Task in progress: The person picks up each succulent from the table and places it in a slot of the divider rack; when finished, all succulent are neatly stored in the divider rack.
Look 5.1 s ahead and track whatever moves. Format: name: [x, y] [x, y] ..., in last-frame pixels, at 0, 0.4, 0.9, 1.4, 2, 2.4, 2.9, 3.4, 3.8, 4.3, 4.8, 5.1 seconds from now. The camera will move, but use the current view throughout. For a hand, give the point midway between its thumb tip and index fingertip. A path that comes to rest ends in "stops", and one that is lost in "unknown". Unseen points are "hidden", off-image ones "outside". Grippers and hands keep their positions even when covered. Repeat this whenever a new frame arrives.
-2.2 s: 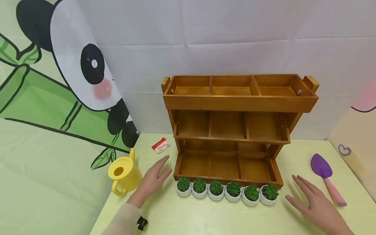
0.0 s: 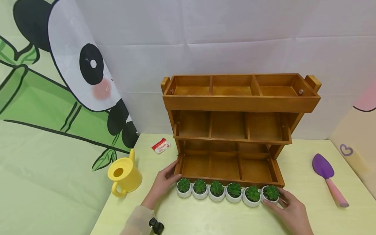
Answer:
succulent in white pot: [270, 195] [271, 195] [271, 195] [272, 192] [271, 183] [268, 174] [262, 166] [257, 164] [254, 164] [253, 164] [256, 166] [256, 167]
right hand: [265, 193] [265, 194] [266, 194] [267, 191] [267, 183] [263, 173] [257, 165] [252, 164] [249, 164] [248, 164] [250, 166] [251, 166]

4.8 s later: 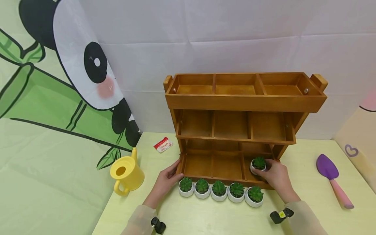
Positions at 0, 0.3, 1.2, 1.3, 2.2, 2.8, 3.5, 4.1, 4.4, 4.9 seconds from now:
right hand: [253, 166] [254, 167] [258, 166] [259, 167] [262, 182] [257, 191] [250, 194] stops

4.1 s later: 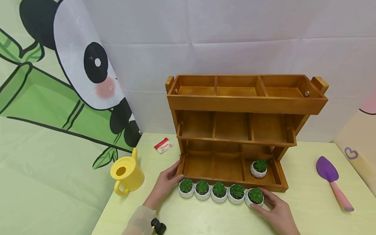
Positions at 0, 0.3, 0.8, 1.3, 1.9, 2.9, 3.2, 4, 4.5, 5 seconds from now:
succulent in white pot: [255, 198] [255, 197] [255, 198] [255, 198] [260, 195] [251, 178] [246, 174] [233, 167] [227, 165] [225, 164]
right hand: [248, 195] [248, 195] [248, 196] [249, 197] [255, 194] [246, 177] [241, 172] [227, 166] [222, 165] [219, 165]

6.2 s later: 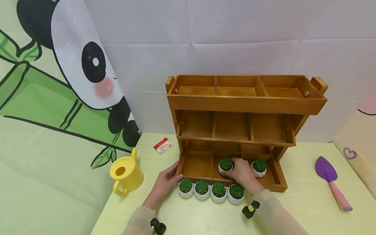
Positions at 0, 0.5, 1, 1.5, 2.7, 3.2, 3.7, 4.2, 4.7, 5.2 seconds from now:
right hand: [219, 168] [220, 167] [221, 167] [226, 167] [237, 184] [237, 193] [233, 193] [230, 191] stops

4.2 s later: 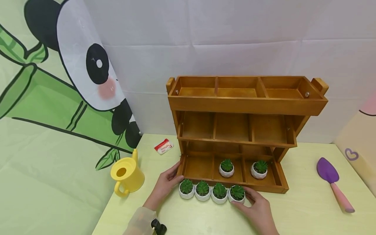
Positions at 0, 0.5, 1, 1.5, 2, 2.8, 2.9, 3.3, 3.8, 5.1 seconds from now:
succulent in white pot: [237, 195] [237, 195] [237, 195] [238, 196] [239, 194] [238, 188] [238, 187] [235, 182] [232, 177] [217, 167]
right hand: [231, 192] [231, 192] [231, 192] [231, 193] [233, 192] [233, 186] [233, 185] [230, 181] [227, 176] [212, 167]

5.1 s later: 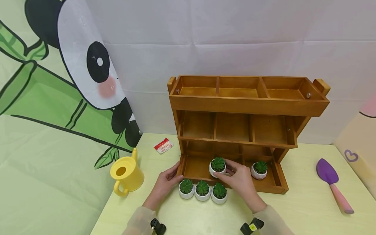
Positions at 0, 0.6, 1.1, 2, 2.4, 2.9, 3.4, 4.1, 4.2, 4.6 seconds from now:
succulent in white pot: [217, 167] [206, 165] [199, 163] [196, 164] [196, 165] [197, 166] [198, 167] stops
right hand: [213, 167] [200, 164] [193, 163] [190, 164] [190, 164] [191, 166] [192, 167] [195, 165] [195, 165] [199, 167]

